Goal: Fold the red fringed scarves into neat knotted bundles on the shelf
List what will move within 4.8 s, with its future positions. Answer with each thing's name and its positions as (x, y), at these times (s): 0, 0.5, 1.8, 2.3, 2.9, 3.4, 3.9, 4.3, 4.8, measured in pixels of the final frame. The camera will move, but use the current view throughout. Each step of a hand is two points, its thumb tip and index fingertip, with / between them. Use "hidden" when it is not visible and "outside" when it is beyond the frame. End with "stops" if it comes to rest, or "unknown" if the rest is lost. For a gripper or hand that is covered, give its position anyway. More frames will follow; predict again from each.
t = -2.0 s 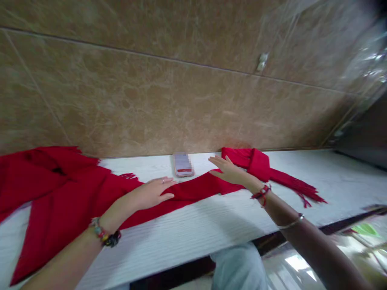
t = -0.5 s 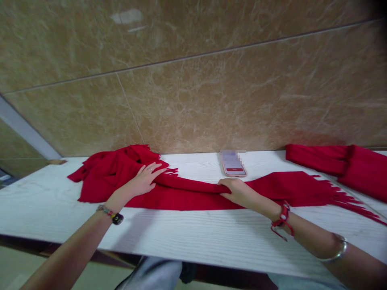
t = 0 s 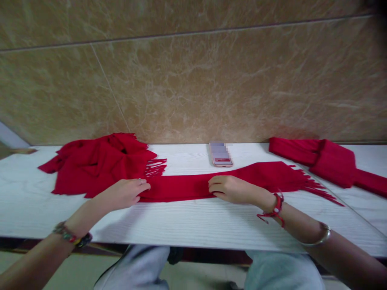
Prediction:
right hand: (215, 192)/(210, 196) (222, 193)/(216, 195) (225, 181)/(217, 168) (234, 171)/(228, 159) (227, 187)/(222, 172) (267, 189)/(255, 187) (243, 176)/(237, 171) (222, 184)/(219, 171) (215, 192)/(209, 176)

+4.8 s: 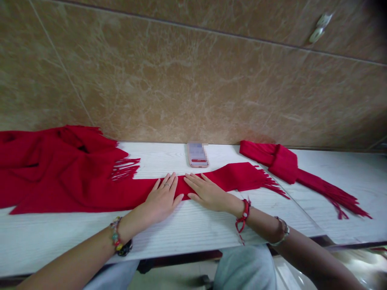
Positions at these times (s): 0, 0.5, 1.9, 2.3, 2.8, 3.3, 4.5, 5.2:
red fringed scarf: (151, 190) (150, 190) (148, 190) (151, 188) (162, 191) (161, 192) (162, 193) (167, 190)
left hand: (183, 196)/(178, 179) (181, 197)/(178, 178) (180, 196)/(176, 178) (181, 195)/(177, 177) (165, 198)/(163, 180) (158, 202)/(161, 185) (160, 197)/(161, 186) (183, 179)/(184, 178)
right hand: (189, 195)/(184, 179) (190, 188)/(187, 173) (230, 178)/(223, 169) (254, 171)/(246, 164) (186, 195)/(180, 181) (176, 196)/(171, 180) (185, 194)/(179, 182) (191, 201)/(185, 203)

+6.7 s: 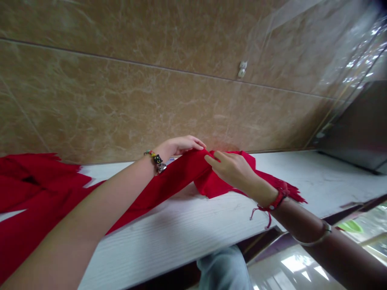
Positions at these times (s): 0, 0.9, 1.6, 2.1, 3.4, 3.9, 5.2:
red fringed scarf: (178, 176) (192, 187) (187, 183) (189, 183) (174, 188) (167, 189) (150, 200)
left hand: (202, 153)/(207, 151) (221, 172)/(221, 165) (188, 189)/(198, 184) (192, 188)/(200, 181) (199, 185)/(201, 178) (185, 178)/(189, 177) (174, 208)/(177, 189)
right hand: (214, 161)/(208, 161) (232, 177)/(224, 173) (233, 176)/(226, 171) (234, 177)/(226, 168) (225, 183)/(219, 175) (223, 175)/(219, 174) (215, 178)/(210, 172)

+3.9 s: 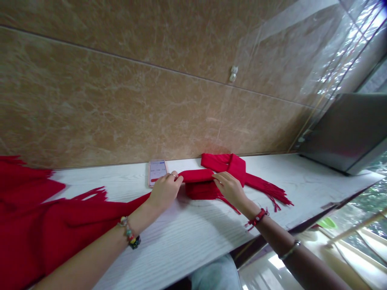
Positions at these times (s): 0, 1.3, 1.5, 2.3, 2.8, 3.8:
red fringed scarf: (154, 197) (134, 210) (123, 222) (116, 226) (108, 229) (105, 229)
left hand: (175, 184)/(179, 183) (162, 219)/(166, 196) (121, 223)/(131, 202) outside outside/(6, 218) outside
right hand: (214, 180)/(210, 180) (206, 183)/(201, 177) (181, 184)/(177, 175) (127, 220)/(117, 205) (129, 220)/(116, 217) (131, 219)/(118, 213)

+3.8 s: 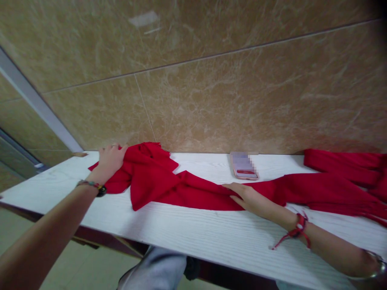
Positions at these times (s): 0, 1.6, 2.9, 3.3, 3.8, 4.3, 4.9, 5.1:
red fringed scarf: (215, 197) (213, 197) (208, 193) (203, 194) (200, 195) (201, 194) (214, 193) (214, 194)
right hand: (232, 196)/(221, 188) (248, 206)/(240, 206) (244, 204)/(235, 187) (278, 197)/(271, 183) (263, 195)/(257, 179) (238, 203)/(230, 187) (227, 198)/(222, 182) (224, 199)/(219, 184)

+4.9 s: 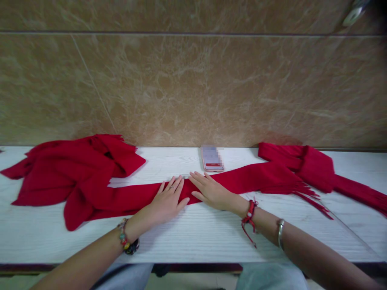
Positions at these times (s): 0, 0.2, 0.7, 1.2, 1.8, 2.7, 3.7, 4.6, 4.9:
red fringed scarf: (181, 191) (181, 192) (171, 196) (165, 196) (165, 199) (170, 198) (183, 194) (182, 197) (188, 190)
left hand: (187, 199)/(183, 181) (178, 201)/(176, 183) (149, 209)/(150, 192) (117, 204)/(132, 197) (111, 207)/(127, 204) (159, 211)/(162, 192) (184, 202)/(183, 185) (189, 187)/(190, 174) (188, 190)/(192, 179)
right hand: (194, 195)/(190, 178) (191, 196)/(187, 180) (188, 197)/(183, 182) (170, 204)/(168, 206) (173, 206)/(168, 206) (177, 219)/(170, 194) (221, 190)/(216, 176) (201, 210)/(194, 190) (238, 188)/(234, 174)

